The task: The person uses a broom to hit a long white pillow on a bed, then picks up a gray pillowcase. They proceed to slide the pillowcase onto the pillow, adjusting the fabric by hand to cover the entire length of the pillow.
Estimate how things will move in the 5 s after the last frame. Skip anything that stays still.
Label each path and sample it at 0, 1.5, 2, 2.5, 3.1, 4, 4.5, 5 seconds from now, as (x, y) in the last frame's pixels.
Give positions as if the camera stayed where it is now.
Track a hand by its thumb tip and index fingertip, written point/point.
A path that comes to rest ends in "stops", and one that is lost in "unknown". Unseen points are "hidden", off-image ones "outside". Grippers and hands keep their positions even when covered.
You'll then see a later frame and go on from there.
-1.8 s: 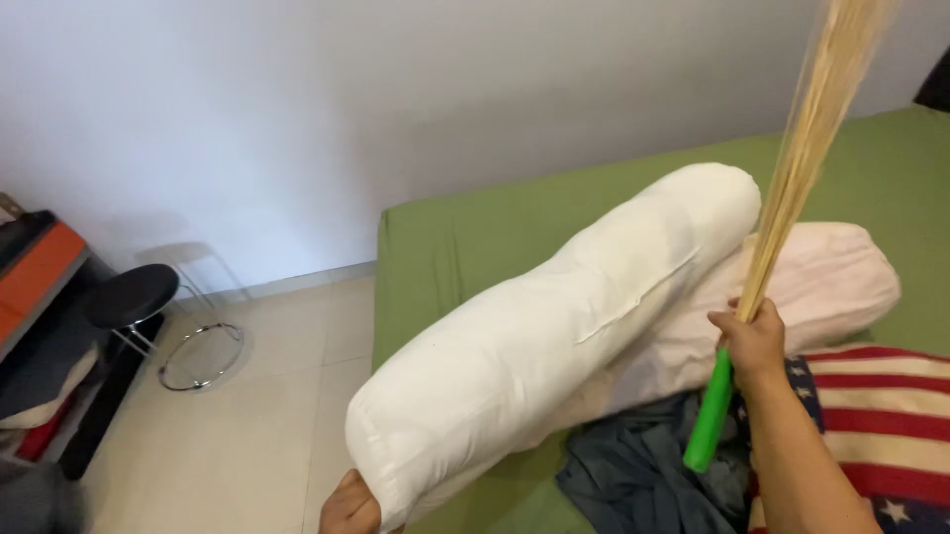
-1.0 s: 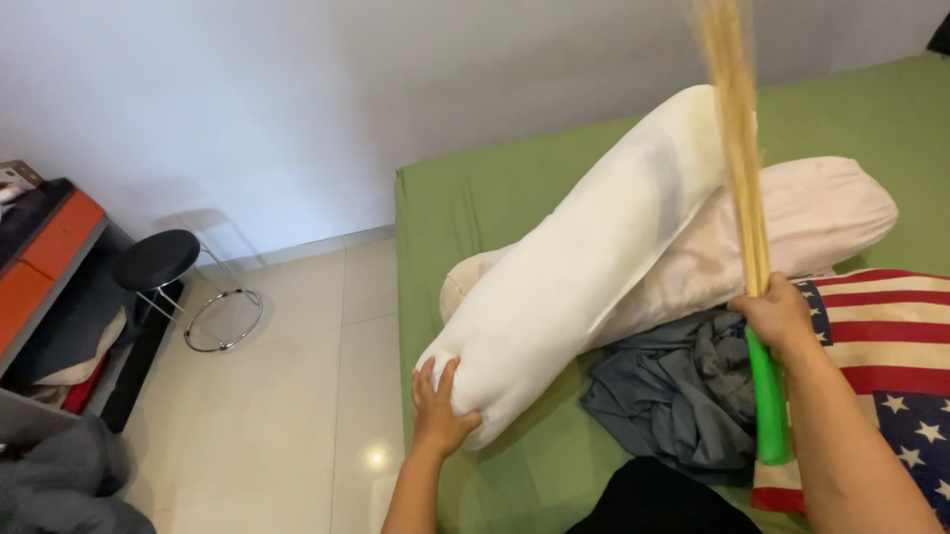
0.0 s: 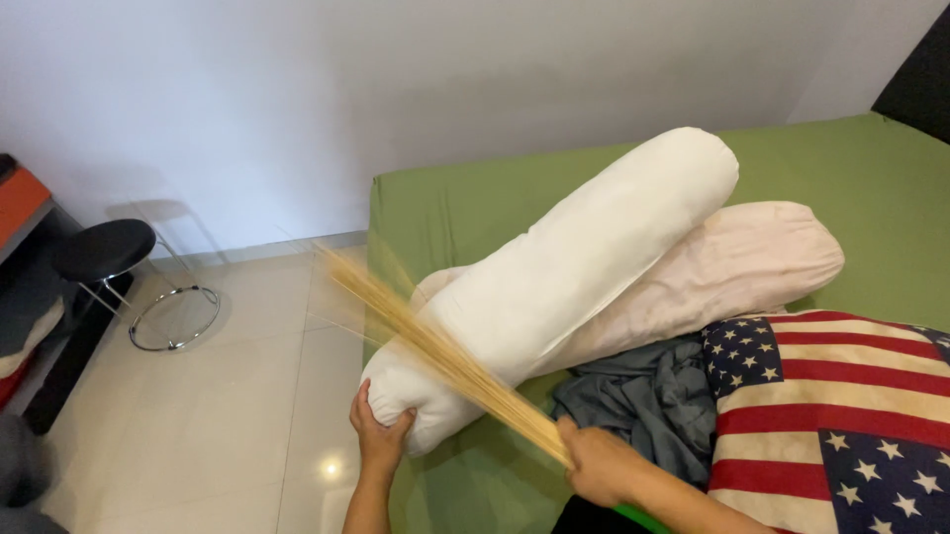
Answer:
stick broom with green handle: (497, 398) (609, 338) (720, 276) (713, 290) (602, 368) (780, 364) (804, 285) (579, 384)
long white bolster pillow: (557, 282) (586, 313) (608, 319) (576, 297) (639, 364) (644, 389) (618, 353) (573, 294)
left hand: (412, 410)/(366, 382) (401, 426)/(385, 419) (440, 469)/(430, 432) (395, 428)/(374, 415) (433, 461)/(399, 419) (533, 467)/(499, 420) (519, 417)/(507, 435) (470, 391)/(464, 393)
right hand: (575, 462)/(571, 429) (657, 403)/(664, 381) (648, 348)/(658, 332) (677, 334)/(684, 337) (645, 433)/(644, 406) (750, 423)/(757, 408) (750, 367)/(754, 345) (616, 443)/(614, 401)

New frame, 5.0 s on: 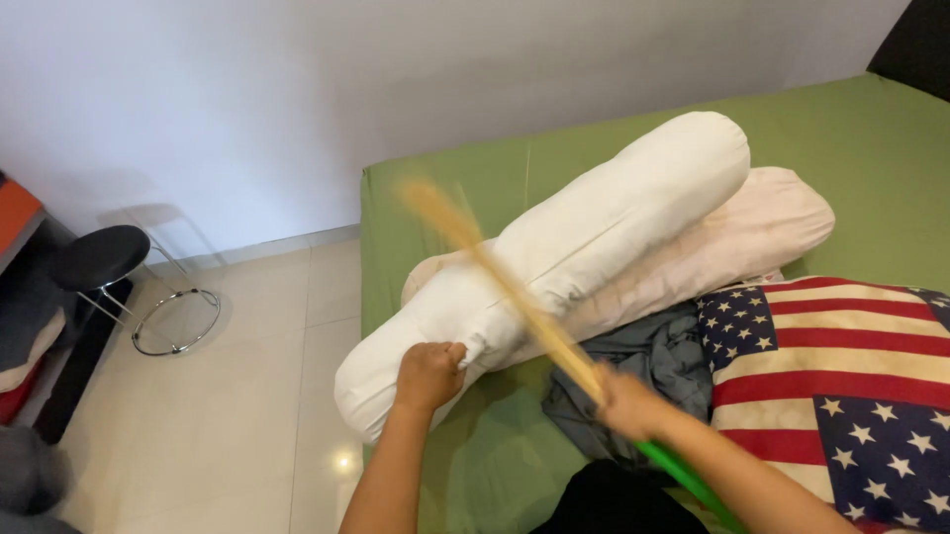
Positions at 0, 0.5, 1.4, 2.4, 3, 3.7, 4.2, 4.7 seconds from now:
stick broom with green handle: (564, 353) (521, 374) (632, 330) (611, 388) (712, 273) (673, 242) (653, 273) (658, 287)
long white bolster pillow: (552, 264) (561, 283) (584, 307) (595, 312) (606, 309) (564, 167) (531, 173) (525, 188)
left hand: (457, 362)/(452, 364) (464, 393)/(415, 331) (486, 396)/(427, 337) (481, 395)/(429, 348) (530, 380)/(508, 376) (484, 193)/(480, 178) (495, 223)/(464, 193) (528, 355)/(512, 308)
right hand: (601, 406)/(599, 367) (609, 424)/(601, 397) (660, 398)/(664, 369) (673, 438)/(671, 412) (681, 368)/(684, 345) (646, 312)/(664, 304) (632, 336)/(653, 317) (639, 335)/(658, 331)

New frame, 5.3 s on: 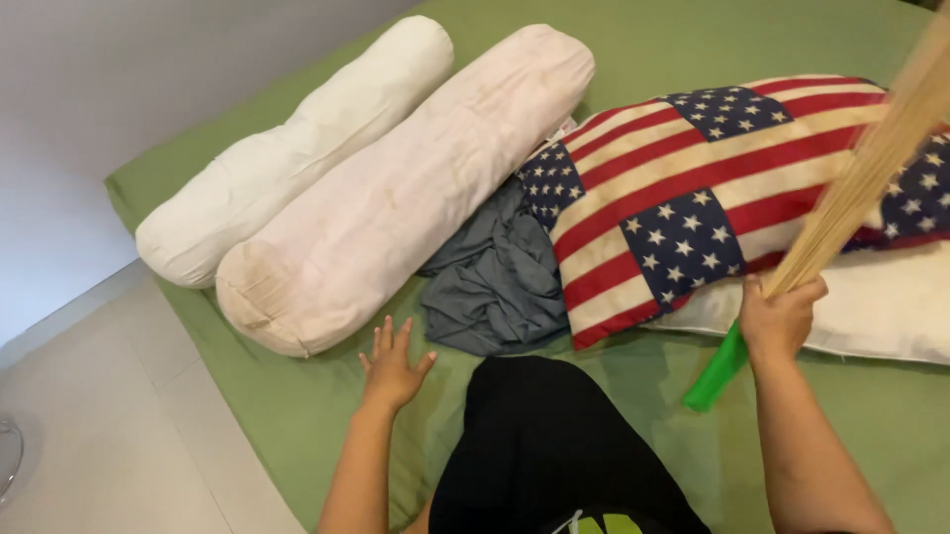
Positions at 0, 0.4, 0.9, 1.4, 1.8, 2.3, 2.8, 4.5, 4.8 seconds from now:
stick broom with green handle: (831, 225) (831, 347) (815, 447) hidden hidden hidden hidden hidden hidden
gray pillowcase: (487, 297) (487, 297) (507, 310) (334, 500) (325, 516) (379, 461) (382, 476) (379, 361) (417, 343)
left hand: (435, 358)/(408, 319) (438, 368)/(419, 337) (380, 423)/(378, 400) (265, 517)/(297, 473) outside outside (341, 464)/(336, 462) outside (333, 506)/(290, 487)
right hand: (744, 278)/(801, 274) (708, 302)/(768, 285) (454, 336)/(452, 322) (376, 494)/(341, 427) (385, 391)/(357, 382) (424, 334)/(422, 327) (396, 437)/(382, 422) (497, 193)/(487, 181) (497, 226)/(489, 208)

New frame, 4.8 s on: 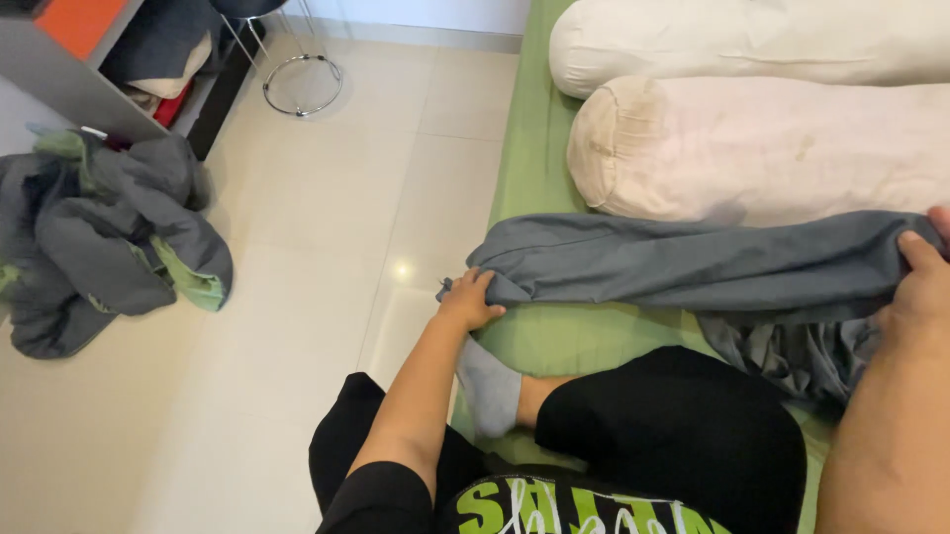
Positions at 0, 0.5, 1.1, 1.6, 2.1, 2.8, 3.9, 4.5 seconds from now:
pale pink bolster pillow: (802, 148) (802, 148) (802, 148) (802, 148) (802, 148) (878, 139) (949, 329) (947, 391)
gray pillowcase: (690, 264) (624, 258) (493, 264) (346, 155) (425, 250) (540, 186) (536, 176) (598, 183)
left hand: (501, 307)/(487, 266) (407, 228)/(406, 200) (469, 236)/(479, 219) (188, 239)/(181, 183) (339, 212)/(351, 186) (614, 195)/(628, 163) (585, 196)/(593, 170) (665, 205)/(678, 163)
right hand: (903, 238)/(913, 216) (857, 235)/(867, 215) (531, 262)/(522, 210) (537, 90)/(498, 40) (569, 215)/(552, 210) (924, 179)/(909, 192) (935, 434)/(905, 451) outside

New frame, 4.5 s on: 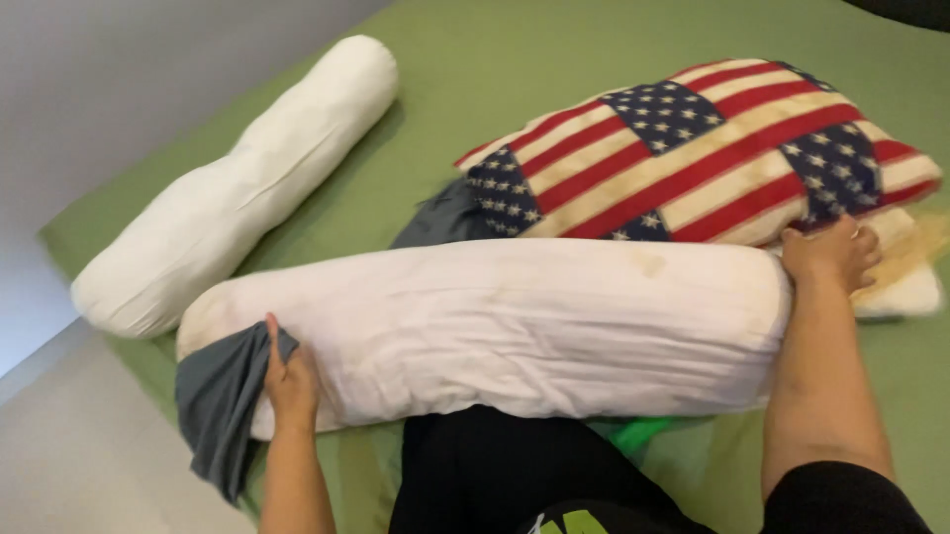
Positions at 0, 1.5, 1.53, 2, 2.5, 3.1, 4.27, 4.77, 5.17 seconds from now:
stick broom with green handle: (787, 334) (596, 144) (596, 144) hidden hidden hidden hidden hidden hidden
pale pink bolster pillow: (497, 329) (473, 337) (464, 337) (406, 373) (400, 393) outside (360, 495) stops
gray pillowcase: (223, 398) (216, 445) (208, 450) (219, 481) outside outside (184, 478) (124, 369) (122, 311)
left hand: (296, 351)/(270, 317) (272, 422)/(248, 408) (262, 432)/(236, 419) (218, 507)/(205, 491) (251, 516)/(262, 487) outside outside outside outside
right hand: (784, 236)/(846, 223) (469, 230)/(470, 191) (451, 248)/(450, 210) (393, 351)/(397, 330) (306, 291)/(324, 276) outside (305, 354)/(303, 345) (168, 464)/(111, 430) (209, 279)/(163, 249)

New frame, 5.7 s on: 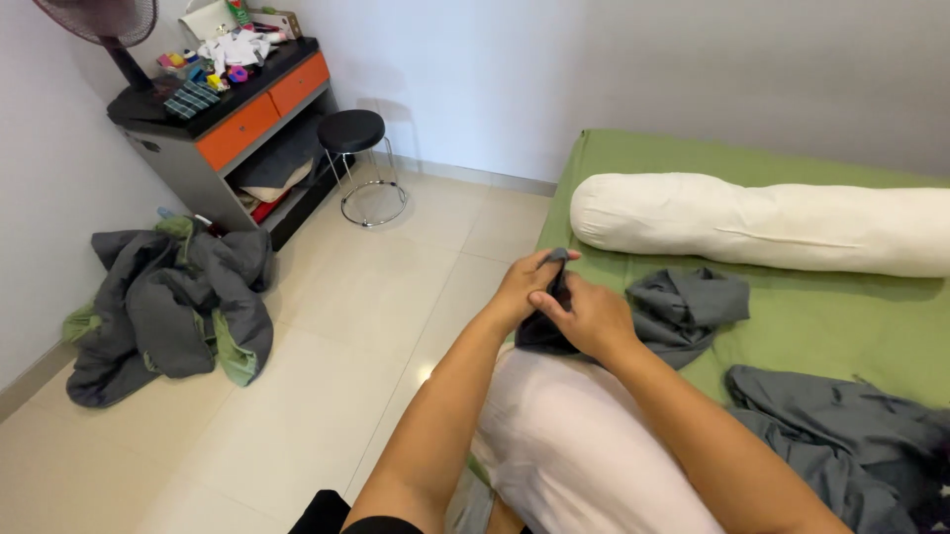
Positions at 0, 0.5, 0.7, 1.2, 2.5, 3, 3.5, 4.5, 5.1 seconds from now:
pale pink bolster pillow: (609, 475) (609, 475) (609, 475) (609, 475) (634, 501) outside outside (667, 514) (655, 511)
gray pillowcase: (646, 314) (625, 316) (605, 282) (607, 340) (669, 317) (691, 322) (653, 340) (648, 316) (625, 338)
left hand: (548, 255)/(563, 252) (580, 237)/(589, 222) (534, 260)/(531, 245) (449, 324)/(450, 324) (478, 397)/(481, 384) (522, 369)/(541, 359) (513, 336)/(514, 338) (512, 447)/(508, 439) (484, 397)/(491, 394)
right hand: (540, 300)/(565, 284) (582, 266)/(571, 260) (607, 274)/(593, 247) (589, 337)/(582, 326) (570, 341)/(558, 316) (619, 347)/(595, 320) (574, 424)/(545, 376) (619, 404)/(631, 339) (569, 427)/(538, 357)

